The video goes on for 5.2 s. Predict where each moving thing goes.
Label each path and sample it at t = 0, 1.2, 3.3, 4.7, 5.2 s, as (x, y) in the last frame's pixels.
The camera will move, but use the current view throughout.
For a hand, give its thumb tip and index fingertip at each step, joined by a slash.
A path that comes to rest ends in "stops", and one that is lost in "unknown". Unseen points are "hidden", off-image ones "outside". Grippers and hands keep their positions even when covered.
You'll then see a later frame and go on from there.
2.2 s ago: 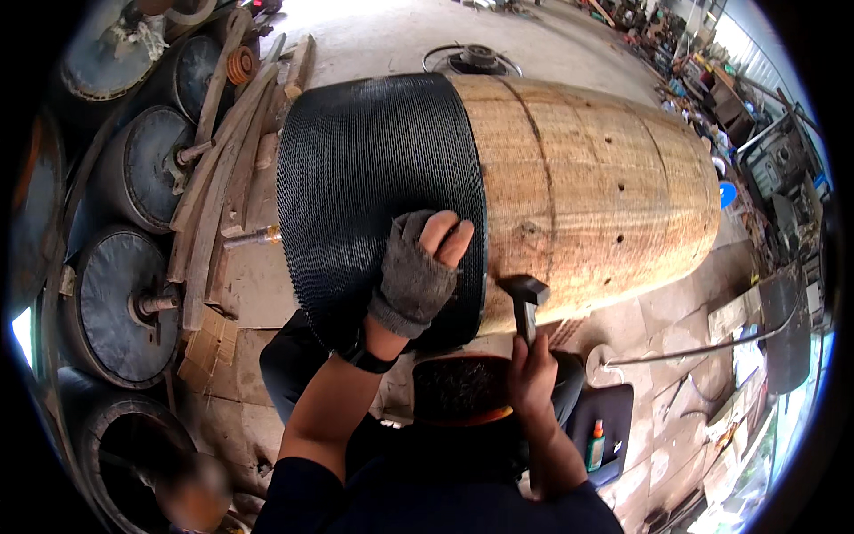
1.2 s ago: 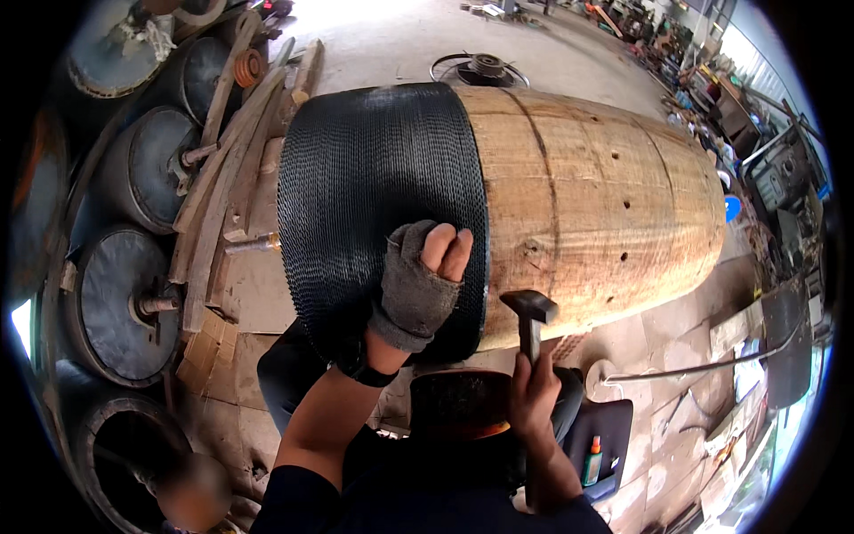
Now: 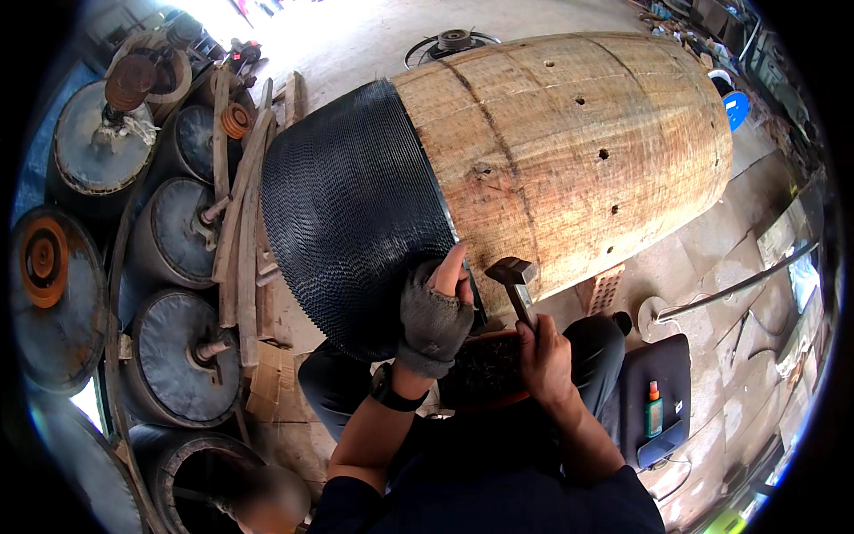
large wooden drum partly wrapped in black toothed strip: (488, 184) (461, 181) (461, 181) (488, 184) (479, 183)
left hand: (463, 285)/(464, 245) (505, 376)/(501, 357) (415, 237)/(415, 218) (477, 284)/(477, 236) (481, 278)/(467, 228)
right hand: (521, 328)/(532, 321) (531, 330)/(538, 327) (533, 311)/(540, 311) (523, 326)/(530, 320) (525, 323)/(534, 317)

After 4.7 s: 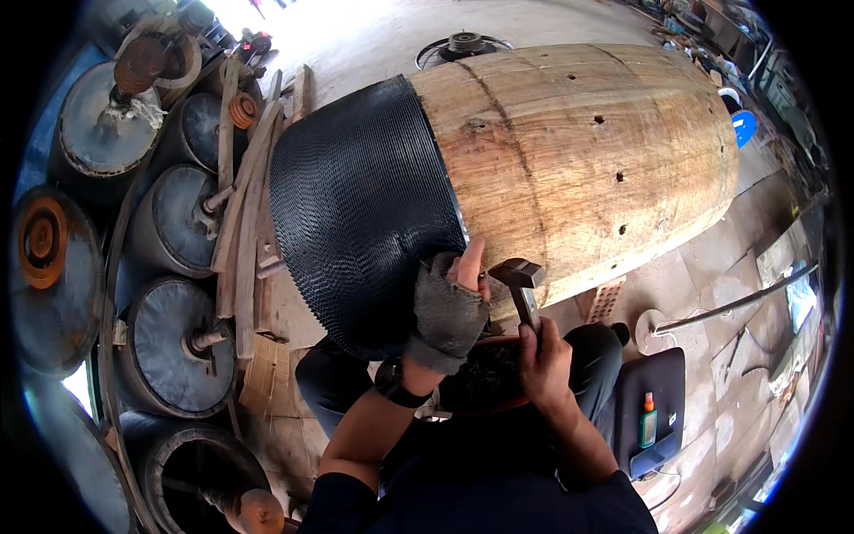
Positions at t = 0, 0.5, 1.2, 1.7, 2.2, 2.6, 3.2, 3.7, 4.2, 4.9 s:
left hand: (480, 286)/(483, 237) (485, 280)/(473, 229) (501, 377)/(496, 375) (499, 377)/(494, 372) (420, 248)/(425, 225) (419, 235)/(424, 216) (445, 259)/(445, 237) (466, 278)/(472, 238) (475, 270)/(463, 221) (517, 381)/(513, 375)

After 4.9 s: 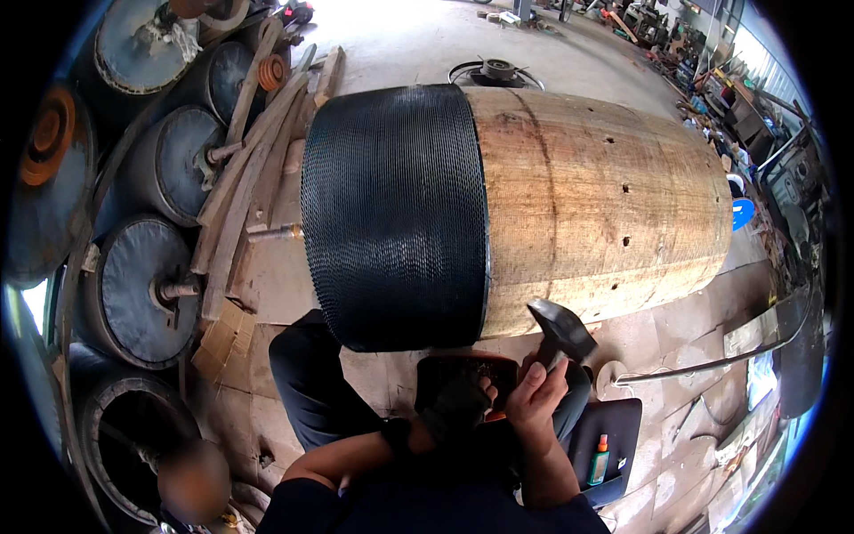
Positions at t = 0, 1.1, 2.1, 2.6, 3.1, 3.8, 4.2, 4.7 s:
large wooden drum partly wrapped in black toothed strip: (504, 214) (504, 214) (504, 214) (504, 215) (520, 225) (520, 230) (521, 223) (521, 223)
left hand: (490, 398)/(487, 392) (495, 399)/(493, 393) (494, 388)/(493, 378) (442, 239)/(455, 228) (471, 282)/(486, 268) (472, 305)/(494, 277) (475, 299)/(493, 268) (484, 293)/(493, 253)
right hand: (524, 354)/(529, 349) (531, 358)/(525, 364) (525, 312)/(532, 316) (518, 339)/(530, 338) (513, 360)/(524, 361) (505, 359)/(515, 354) (510, 357)/(517, 352) (509, 352)/(517, 345)

